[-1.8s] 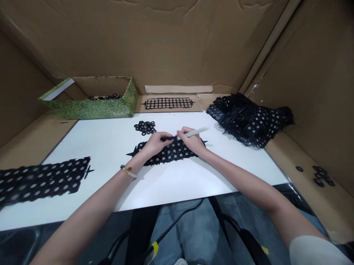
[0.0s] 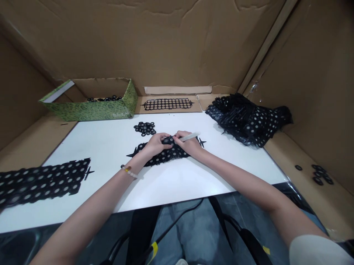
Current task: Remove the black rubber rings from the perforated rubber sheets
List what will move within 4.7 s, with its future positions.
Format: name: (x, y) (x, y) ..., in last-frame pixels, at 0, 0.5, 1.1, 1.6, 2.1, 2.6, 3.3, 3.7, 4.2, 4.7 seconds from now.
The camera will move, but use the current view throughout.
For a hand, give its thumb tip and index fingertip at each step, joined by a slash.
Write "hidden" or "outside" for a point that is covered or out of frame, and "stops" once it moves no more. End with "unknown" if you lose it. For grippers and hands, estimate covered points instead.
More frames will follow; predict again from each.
black perforated rubber sheet: (168, 152) (171, 151) (173, 151) (173, 152) (172, 152) (173, 152) (172, 153) (172, 153) (176, 151) (177, 152)
white pen-shaped tool: (187, 138) (195, 131) (190, 133) (185, 136) (184, 137) (191, 134) (186, 137) (186, 137) (194, 131) (190, 134)
right hand: (173, 138)/(177, 142) (180, 133)/(183, 139) (178, 132)/(184, 139) (176, 135)/(181, 140) (174, 135)/(179, 140) (178, 134)/(183, 140) (174, 139)/(178, 144) (174, 137)/(179, 142) (179, 133)/(182, 139) (178, 133)/(183, 139)

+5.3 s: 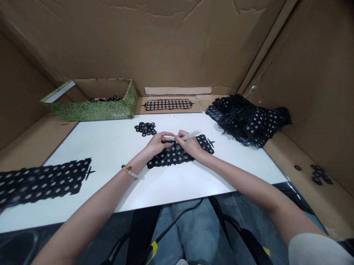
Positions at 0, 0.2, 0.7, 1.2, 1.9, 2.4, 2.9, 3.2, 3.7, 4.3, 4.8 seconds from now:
white pen-shaped tool: (186, 137) (185, 138) (184, 138) (190, 134) (186, 137) (189, 134) (189, 135) (185, 139) (184, 137) (194, 133) (191, 134)
left hand: (174, 145)/(174, 136) (173, 145)/(173, 136) (175, 144)/(175, 136) (172, 149)/(175, 139) (170, 144)/(171, 139) (172, 145)/(170, 142) (173, 144)/(173, 137) (173, 144)/(170, 135) (172, 144)/(171, 136) (172, 143)/(172, 141) (174, 146)/(172, 145)

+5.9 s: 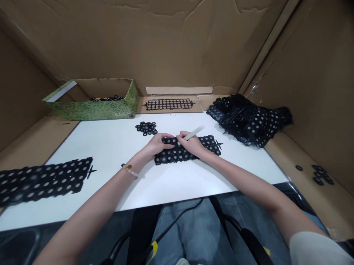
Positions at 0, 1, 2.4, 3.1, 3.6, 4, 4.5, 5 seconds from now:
right hand: (178, 137)/(182, 143) (177, 132)/(182, 139) (180, 130)/(184, 138) (176, 135)/(180, 139) (175, 135)/(180, 140) (178, 134)/(182, 141) (178, 135)/(182, 142) (174, 138)/(177, 143)

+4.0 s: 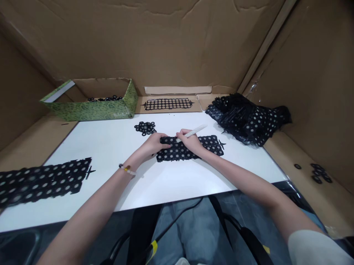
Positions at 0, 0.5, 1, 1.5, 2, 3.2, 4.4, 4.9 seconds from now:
white pen-shaped tool: (191, 132) (190, 134) (186, 137) (191, 130) (184, 129) (183, 131) (181, 131) (176, 129)
left hand: (171, 146)/(169, 143) (171, 145)/(172, 137) (171, 146)/(172, 135) (169, 140)/(164, 142) (170, 139)/(167, 140) (167, 144)/(166, 139) (165, 141)/(161, 142) (162, 140)/(159, 141)
right hand: (177, 134)/(181, 140) (177, 135)/(181, 141) (173, 138)/(176, 143) (177, 130)/(180, 137) (171, 129)/(176, 135) (171, 135)/(175, 140) (168, 135)/(173, 140) (164, 130)/(166, 136)

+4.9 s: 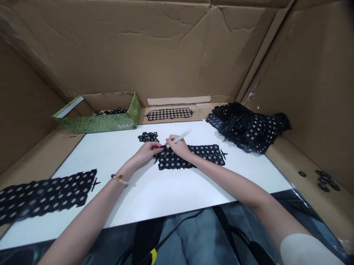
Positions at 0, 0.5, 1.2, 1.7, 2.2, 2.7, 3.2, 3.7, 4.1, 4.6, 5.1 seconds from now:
black perforated rubber sheet: (190, 157) (189, 156) (189, 157) (189, 156) (188, 156) (188, 157) (182, 152) (173, 143) (166, 146) (153, 141) (151, 142)
white pen-shaped tool: (179, 138) (178, 138) (179, 138) (175, 140) (172, 143) (176, 139) (188, 129) (193, 123) (188, 127) (192, 124) (181, 129)
left hand: (165, 149)/(162, 151) (166, 148)/(162, 150) (166, 155)/(162, 150) (164, 154)/(160, 146) (164, 152)/(161, 143) (165, 151)/(160, 143) (160, 144)/(156, 136) (163, 154)/(162, 148) (169, 177)/(172, 162) (155, 142)/(153, 138) unknown
right hand: (166, 140)/(169, 145) (166, 139)/(170, 145) (167, 140)/(171, 146) (164, 144)/(169, 149) (161, 145)/(164, 150) (162, 142)/(166, 147) (174, 134)/(173, 144) (183, 116)/(171, 121) (176, 122)/(162, 126) (181, 122)/(170, 122) (167, 135)/(169, 138)

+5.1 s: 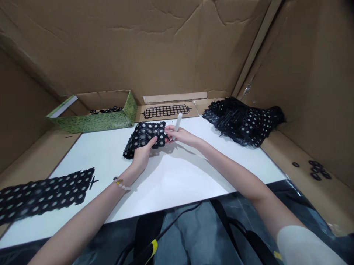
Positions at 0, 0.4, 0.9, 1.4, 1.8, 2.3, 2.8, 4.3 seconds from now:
white pen-shaped tool: (178, 125) (189, 126) (184, 135) (184, 135) (184, 136) (182, 140) (185, 138) (183, 140)
right hand: (164, 132)/(165, 135) (176, 124)/(173, 134) (168, 139)/(168, 139) (167, 139)/(168, 139) (167, 139)/(167, 140) (167, 140)/(167, 143) (169, 136)/(170, 139) (168, 139)/(169, 143)

